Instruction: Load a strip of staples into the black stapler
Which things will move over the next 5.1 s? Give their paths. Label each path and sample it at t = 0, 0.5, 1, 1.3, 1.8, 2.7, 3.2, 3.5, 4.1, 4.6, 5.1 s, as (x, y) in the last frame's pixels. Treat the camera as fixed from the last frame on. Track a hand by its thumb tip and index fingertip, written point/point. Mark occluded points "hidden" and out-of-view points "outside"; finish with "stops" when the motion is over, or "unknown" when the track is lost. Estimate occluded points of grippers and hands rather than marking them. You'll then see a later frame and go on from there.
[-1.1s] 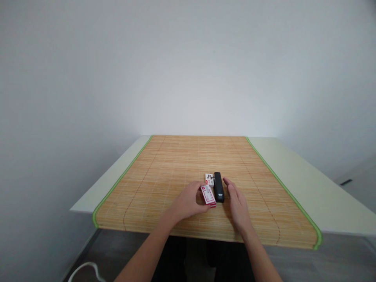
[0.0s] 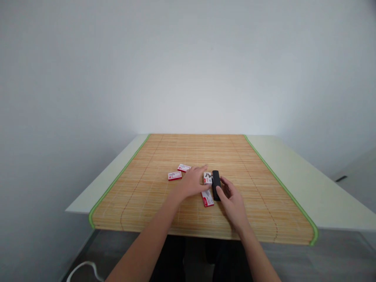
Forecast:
black stapler: (216, 185) (215, 183) (211, 180) (203, 180) (199, 177) (212, 179) stops
red and white staple box with sliding tray: (207, 198) (207, 198) (207, 198) (207, 198) (207, 198) (207, 198) (207, 198) (204, 197) (201, 197) (200, 199) (205, 200)
small white box with black picture: (207, 178) (192, 167) stops
left hand: (210, 185)/(210, 168) (198, 169)/(190, 165) (196, 188)/(197, 177) (197, 186)/(197, 172) (195, 184)/(195, 172) (195, 185)/(195, 175) (199, 198)/(206, 185) (202, 204)/(209, 187) (199, 206)/(200, 196) (195, 206)/(199, 196) (200, 206)/(205, 196)
right hand: (219, 188)/(221, 177) (214, 190)/(220, 177) (214, 186)/(210, 176) (209, 183)/(204, 176) (196, 178)/(196, 173) (235, 180)/(231, 175) (217, 205)/(218, 196) (210, 206)/(209, 196) (211, 219)/(203, 208) (221, 215)/(210, 204) (220, 215)/(209, 207)

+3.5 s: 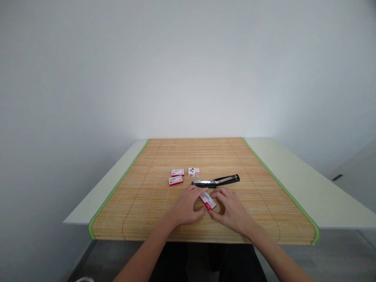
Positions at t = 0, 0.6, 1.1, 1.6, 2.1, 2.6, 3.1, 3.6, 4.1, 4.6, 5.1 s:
silver strip of staples: hidden hidden hidden hidden hidden hidden (204, 181) (199, 182) (198, 182) (198, 179) (201, 199)
left hand: (205, 208)/(212, 191) (202, 210)/(203, 200) (199, 210)/(202, 200) (203, 210)/(208, 200) (207, 209)/(209, 198) (202, 208)/(199, 198) (203, 206)/(200, 196) (196, 186)/(196, 182) stops
right hand: (213, 210)/(212, 200) (215, 223)/(207, 212) (225, 219)/(213, 208) (224, 219)/(213, 210) (220, 209)/(214, 196) (215, 208)/(210, 198) (215, 207)/(210, 192) (206, 181)/(204, 184) (201, 178)/(201, 181) (202, 175)/(203, 178) (201, 195)/(203, 197)

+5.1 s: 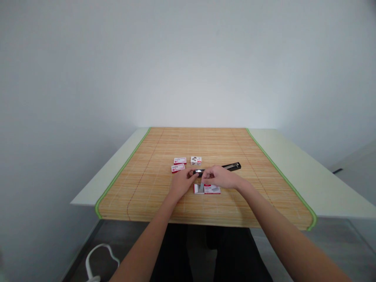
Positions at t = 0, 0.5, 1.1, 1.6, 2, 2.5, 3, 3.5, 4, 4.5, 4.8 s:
left hand: (198, 174)/(197, 170) (199, 187)/(200, 188) (200, 184)/(200, 188) (200, 196)/(198, 182) (199, 194)/(197, 185) (199, 195)/(197, 185) (197, 194)/(196, 184) (198, 193)/(200, 186) (201, 193)/(202, 184) (198, 178)/(197, 173) (199, 178)/(198, 173)
right hand: (203, 182)/(204, 184) (200, 183)/(202, 186) (202, 193)/(198, 183) (205, 191)/(203, 185) (203, 192)/(201, 186) (202, 193)/(201, 186) (216, 193)/(212, 183) (217, 195)/(213, 189) (214, 195)/(212, 185) (238, 170)/(239, 163) (230, 165)/(228, 157)

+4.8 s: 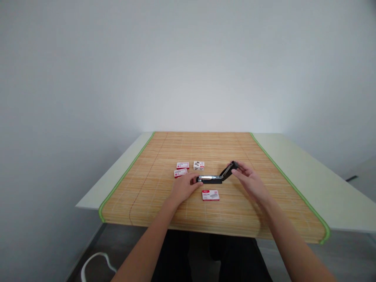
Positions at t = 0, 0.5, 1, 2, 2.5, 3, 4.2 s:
black stapler: (219, 177) (207, 177) (211, 176) (211, 176) (211, 176) (211, 176) (189, 178)
red and white staple box with sliding tray: (210, 195) (210, 195) (210, 195) (210, 195) (210, 195) (213, 196) (156, 163)
red and white staple box: (183, 165) (183, 165) hidden hidden (138, 169) (141, 167) (141, 167)
small white box with black picture: (199, 165) (199, 165) (199, 164) (158, 158) (151, 158) stops
left hand: (202, 183)/(201, 178) (202, 183)/(199, 181) (197, 170)/(198, 159) (159, 161)/(156, 154) (160, 162)/(159, 157) (210, 203)/(217, 196) (189, 183)/(187, 180)
right hand: (233, 171)/(232, 162) (205, 181)/(199, 173) (219, 182)/(216, 174) (219, 182)/(216, 175) (219, 182)/(216, 175) (220, 181)/(218, 175) (191, 189)/(188, 180)

